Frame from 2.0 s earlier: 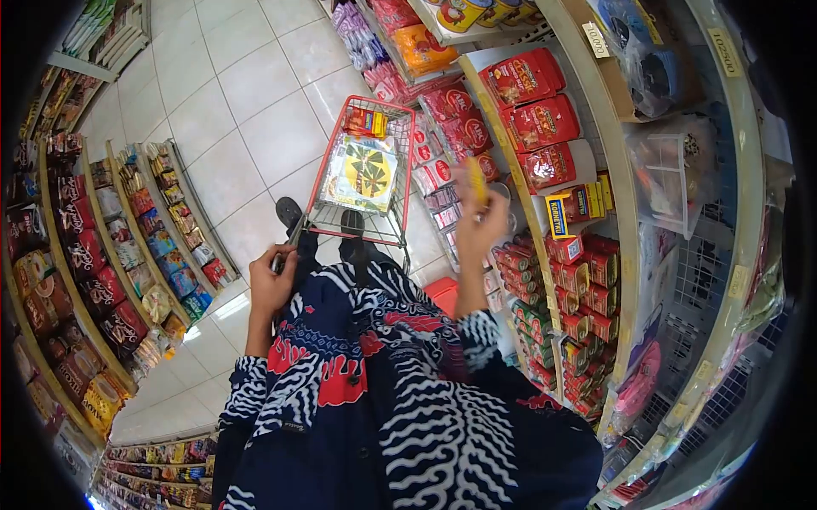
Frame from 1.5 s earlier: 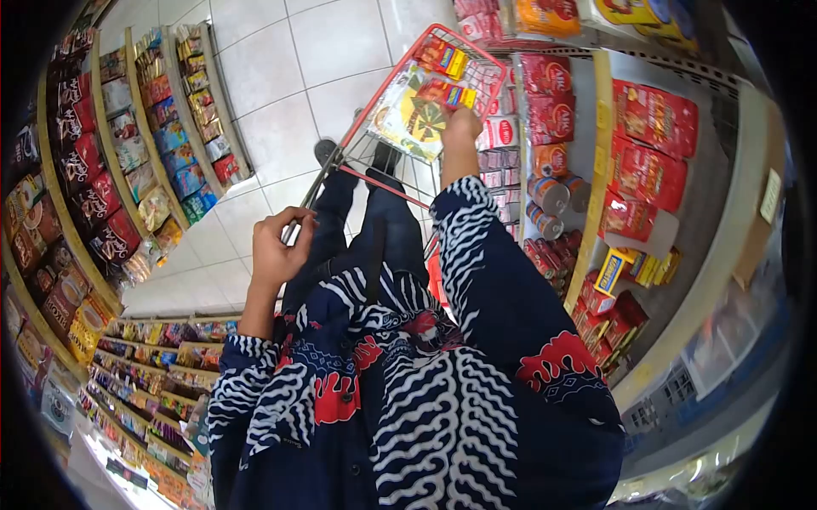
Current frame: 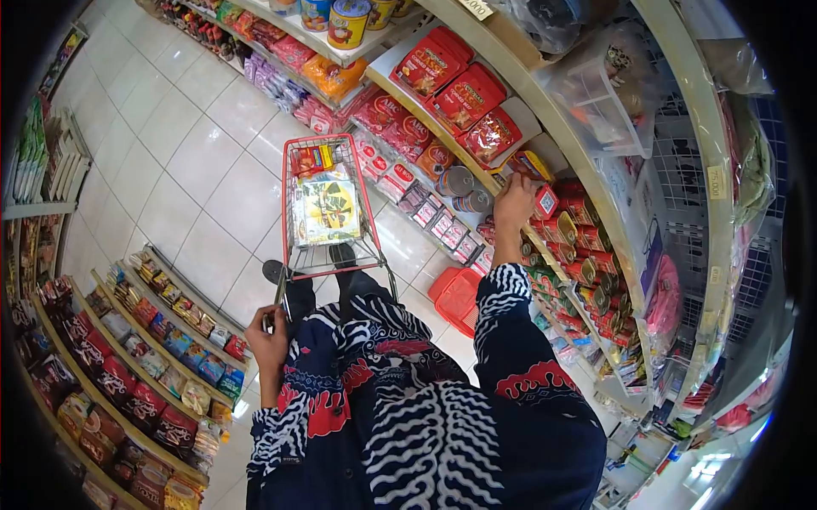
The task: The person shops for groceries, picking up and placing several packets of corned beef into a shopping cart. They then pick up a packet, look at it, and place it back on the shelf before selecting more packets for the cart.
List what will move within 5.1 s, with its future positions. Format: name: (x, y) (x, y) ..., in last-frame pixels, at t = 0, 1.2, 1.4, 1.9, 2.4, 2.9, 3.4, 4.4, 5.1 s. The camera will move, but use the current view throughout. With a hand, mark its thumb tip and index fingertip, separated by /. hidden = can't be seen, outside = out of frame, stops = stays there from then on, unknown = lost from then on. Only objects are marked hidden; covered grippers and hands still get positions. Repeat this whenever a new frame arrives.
red-rimmed wire shopping cart: (328, 208) (322, 210) (320, 210) (312, 215) (296, 202) (289, 200) (313, 191) (328, 211) (320, 216)
red and yellow corned beef packet: (526, 167) (531, 157) (530, 159) (481, 185) (334, 187) (311, 159) stops
right hand: (509, 184)/(512, 181) (532, 169)/(557, 154) (535, 171)/(551, 160) (491, 188)/(502, 186) (338, 186)/(352, 182) (336, 173)/(340, 175) (350, 183)/(355, 179) (493, 137)/(512, 123) (495, 145)/(512, 135)

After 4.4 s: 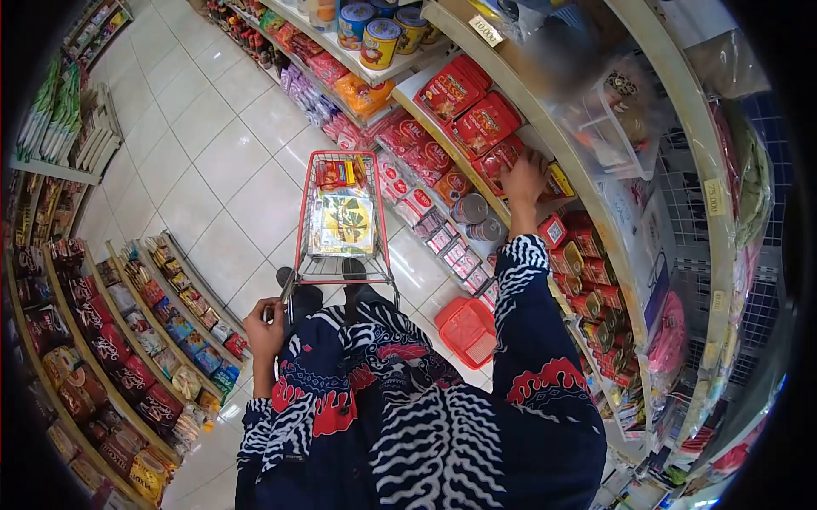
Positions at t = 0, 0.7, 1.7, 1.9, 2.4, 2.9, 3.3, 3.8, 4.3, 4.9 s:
red-rimmed wire shopping cart: (343, 218) (336, 221) (326, 214) (320, 207) (315, 196) (323, 205) (318, 216) (315, 227) (319, 221) (306, 211)
red corned beef packet: (502, 162) (502, 165) (359, 226) (350, 224) (333, 201) stops
red corned beef packet: hidden hidden hidden hidden (486, 128) (486, 128) (488, 124) (484, 138) (365, 253) (357, 214)
right hand: (507, 163)/(525, 150) (507, 170)/(524, 162) (366, 226)/(366, 225) (357, 219)/(357, 220) (348, 216)/(357, 210) (493, 134)/(507, 128) (481, 141)/(502, 125) (477, 156)/(488, 154) (367, 249)/(373, 249) (360, 223)/(368, 211)

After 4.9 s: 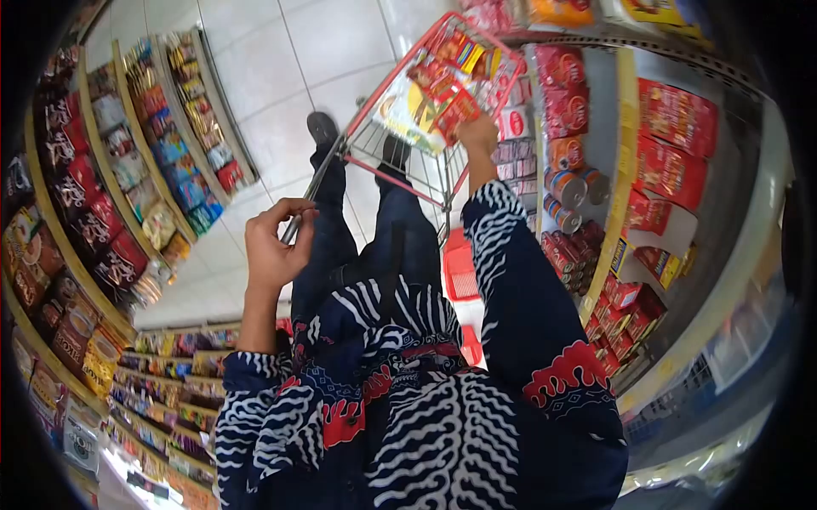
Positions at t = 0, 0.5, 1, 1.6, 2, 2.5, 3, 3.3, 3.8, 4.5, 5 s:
red-rimmed wire shopping cart: (431, 107) (426, 95) (437, 90) (453, 83) (454, 85) (452, 83) (447, 80) (449, 82) (451, 86) (469, 90) (465, 93)
red corned beef packet: (457, 112) (462, 91) (462, 87) (462, 82) (470, 83) (492, 57) (489, 43) (490, 49) (496, 40) stops
left hand: (307, 214)/(309, 209) (300, 212)/(309, 204) (306, 208)/(310, 202) (310, 202)/(314, 202) (308, 206)/(313, 201) (305, 206)/(312, 199) (305, 207)/(310, 201) (304, 205)/(309, 201) (303, 207)/(308, 198) (283, 187)/(284, 185) (289, 188)/(289, 187)
right hand: (460, 130)/(477, 121) (479, 68)/(490, 74) (453, 61)/(458, 64) (439, 106)/(458, 89) (442, 103)/(464, 100) (472, 68)/(477, 67) (450, 68)/(452, 63) (455, 76)/(459, 70) (443, 83)/(461, 81) (491, 137)/(502, 123) (666, 189)/(694, 202)

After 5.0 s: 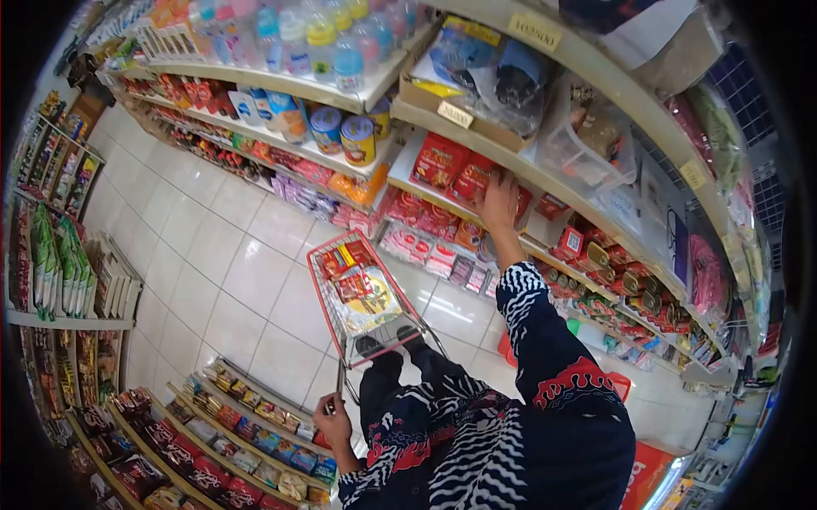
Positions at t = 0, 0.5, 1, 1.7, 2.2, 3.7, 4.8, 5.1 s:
red-rimmed wire shopping cart: (364, 295) (339, 301) (341, 289) (349, 277) (345, 270) (349, 266) (344, 291) (334, 297)
red corned beef packet: (476, 180) (474, 179) (474, 185) (351, 279) (366, 257) (357, 240) stops
left hand: (337, 396)/(337, 396) (332, 393)/(332, 392) (326, 388)/(326, 387) (328, 378)/(331, 378) (334, 376)/(337, 376) (339, 377)/(342, 375) (336, 376)/(334, 373) (335, 377)/(333, 373)
right hand: (480, 192)/(496, 169) (482, 191)/(493, 169) (481, 194)/(490, 178) (357, 279)/(356, 267) (370, 258)/(370, 260) (366, 265)/(366, 266) (477, 187)/(491, 159) (475, 186)/(488, 159)

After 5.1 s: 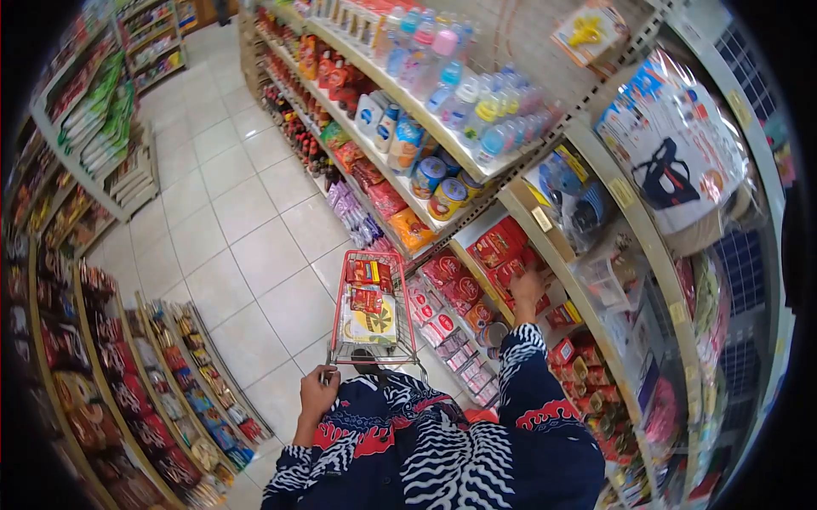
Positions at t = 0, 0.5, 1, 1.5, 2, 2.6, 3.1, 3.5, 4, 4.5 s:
red-rimmed wire shopping cart: (371, 307) (371, 309) (367, 308) (366, 308) (374, 305) (370, 291) (368, 285) (370, 288) (383, 290) (381, 301)
red corned beef packet: (516, 270) (517, 273) (519, 271) (523, 286) (448, 287) (385, 306) (377, 271) (385, 281) stops
left hand: (336, 374)/(333, 370) (335, 374)/(333, 370) (329, 373)/(327, 371) (329, 371)/(328, 367) stops
right hand: (517, 276)/(535, 261) (515, 278)/(531, 263) (516, 276)/(533, 262) (535, 289)/(541, 287) (458, 285)/(454, 282) (386, 307)/(381, 305) (379, 281)/(380, 282) (384, 295)/(382, 297) (411, 298)/(413, 296) (520, 276)/(538, 261)

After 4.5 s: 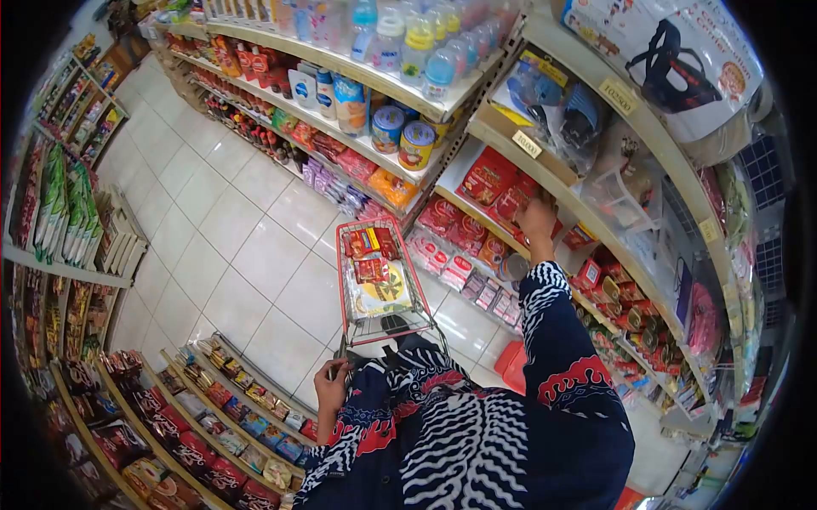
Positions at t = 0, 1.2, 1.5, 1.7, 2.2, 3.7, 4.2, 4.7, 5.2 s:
red-rimmed wire shopping cart: (380, 279) (372, 285) (373, 279) (372, 269) (368, 257) (384, 260) (377, 276) (375, 287) (367, 290)
red corned beef packet: (518, 200) (380, 258) (381, 291) (381, 274) (380, 239) stops
red corned beef packet: hidden (522, 197) (522, 197) (522, 197) (522, 197) (522, 197) (521, 194) (520, 198) (500, 231)
left hand: (346, 365)/(346, 362) (344, 365)/(345, 360) (343, 364)/(343, 359) (343, 361)/(344, 358) (346, 364)/(350, 357) (360, 360)/(364, 357) (360, 362)/(361, 358) (364, 366)/(362, 362) (358, 362)/(352, 353)
right hand: (522, 206)/(536, 185) (384, 270)/(387, 270) (381, 295)/(382, 289) (385, 283)/(384, 277) (384, 250)/(383, 250) (479, 205)/(482, 197) (523, 201)/(540, 181) (536, 194)/(539, 186) (518, 217)/(519, 216)

